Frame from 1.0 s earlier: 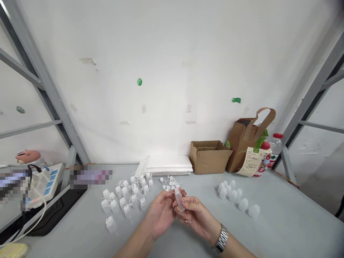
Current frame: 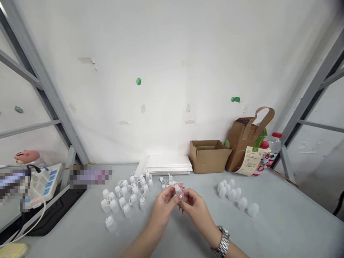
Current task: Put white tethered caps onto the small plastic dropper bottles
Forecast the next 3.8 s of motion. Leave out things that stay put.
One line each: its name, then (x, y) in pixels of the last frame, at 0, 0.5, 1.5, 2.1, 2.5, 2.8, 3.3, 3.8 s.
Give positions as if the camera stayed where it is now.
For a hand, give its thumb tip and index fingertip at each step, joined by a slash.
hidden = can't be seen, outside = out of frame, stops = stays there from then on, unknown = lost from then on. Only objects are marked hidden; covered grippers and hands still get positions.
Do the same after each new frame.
small translucent dropper bottle: (180, 193) (181, 196) (181, 193) (172, 188) (173, 188) (180, 198) (181, 201) (180, 198)
white tethered cap: (177, 188) (176, 188) (176, 187) (182, 202) (183, 196) stops
left hand: (182, 194)/(181, 184) (178, 192)/(183, 185) (170, 184)/(176, 186) (172, 185)/(176, 187) (177, 192)/(179, 195) (183, 203)/(188, 207) (189, 203)/(191, 213) (184, 202)/(186, 208)
right hand: (176, 197)/(177, 197) (175, 200)/(175, 204) (175, 198)/(176, 203) (186, 194)/(184, 189) (184, 190)/(184, 197) (188, 187)/(189, 194) (188, 192)/(185, 187) (184, 194)/(185, 190)

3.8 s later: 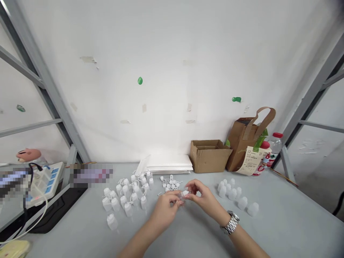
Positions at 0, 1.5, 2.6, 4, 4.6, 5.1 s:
small translucent dropper bottle: (180, 197) (178, 197) (182, 190) (179, 197) (179, 198) (183, 190)
white tethered cap: (185, 193) (182, 193) (180, 181) (172, 192) (171, 193) (176, 189)
left hand: (184, 201)/(187, 207) (178, 202)/(186, 206) (169, 180)/(176, 183) (167, 179)/(180, 181) (165, 179)/(178, 181) (169, 183)/(175, 186)
right hand: (185, 192)/(186, 189) (186, 190)/(188, 198) (185, 191)/(182, 196) (180, 197)/(184, 204) (180, 198)/(184, 204) (189, 189)/(187, 190)

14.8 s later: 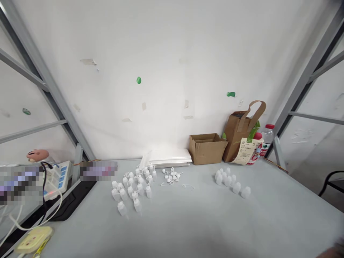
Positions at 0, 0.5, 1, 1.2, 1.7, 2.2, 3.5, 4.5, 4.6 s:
small translucent dropper bottle: (219, 179) (219, 179) (218, 178) (193, 180) (178, 179) (187, 172) (178, 182) stops
white tethered cap: hidden hidden hidden hidden (174, 173) (180, 178) (174, 176) stops

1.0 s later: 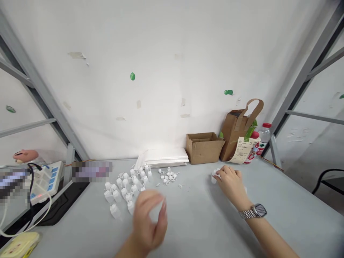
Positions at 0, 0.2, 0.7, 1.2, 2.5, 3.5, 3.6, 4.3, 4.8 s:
small translucent dropper bottle: (214, 178) (190, 181) (174, 180) (183, 172) (174, 183) stops
white tethered cap: hidden hidden (170, 174) (176, 179) (170, 177) stops
left hand: (161, 202)/(163, 192) (182, 188)/(179, 171) (172, 175)/(172, 173) (178, 182)/(179, 174) (167, 175)/(169, 174) (169, 177)/(175, 175) (169, 177)/(174, 175) stops
right hand: (216, 173)/(217, 176) (195, 172)/(196, 175) (174, 181)/(173, 178) (184, 170)/(181, 173) (174, 184)/(173, 185) (177, 184)/(175, 182) (178, 184)/(175, 182) (178, 184)/(176, 183) (175, 184)/(177, 187)

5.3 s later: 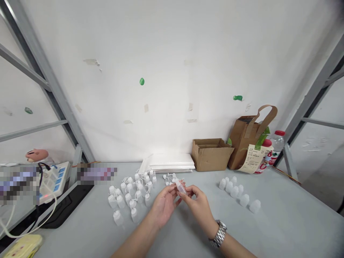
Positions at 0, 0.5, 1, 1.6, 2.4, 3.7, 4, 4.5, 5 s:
small translucent dropper bottle: (181, 188) (181, 188) (180, 189) (179, 193) (176, 198) (189, 181) (188, 181) (187, 183) (186, 185)
white tethered cap: (177, 183) (177, 183) (177, 183) (175, 186) (171, 191) (187, 173) (186, 174) (185, 176) (184, 177)
left hand: (175, 187)/(180, 183) (174, 187)/(180, 184) (175, 186)/(180, 184) (175, 187)/(177, 181) (168, 178)/(170, 173) (171, 190)/(174, 190) (167, 189)/(173, 185) (168, 189)/(172, 184) (163, 193)/(172, 185)
right hand: (180, 191)/(181, 194) (179, 191)/(180, 194) (179, 192)/(180, 195) (177, 195)/(179, 199) (177, 195)/(176, 205) (191, 179)/(188, 187) (189, 181)/(188, 188) (188, 181)/(187, 189) (188, 182)/(186, 191)

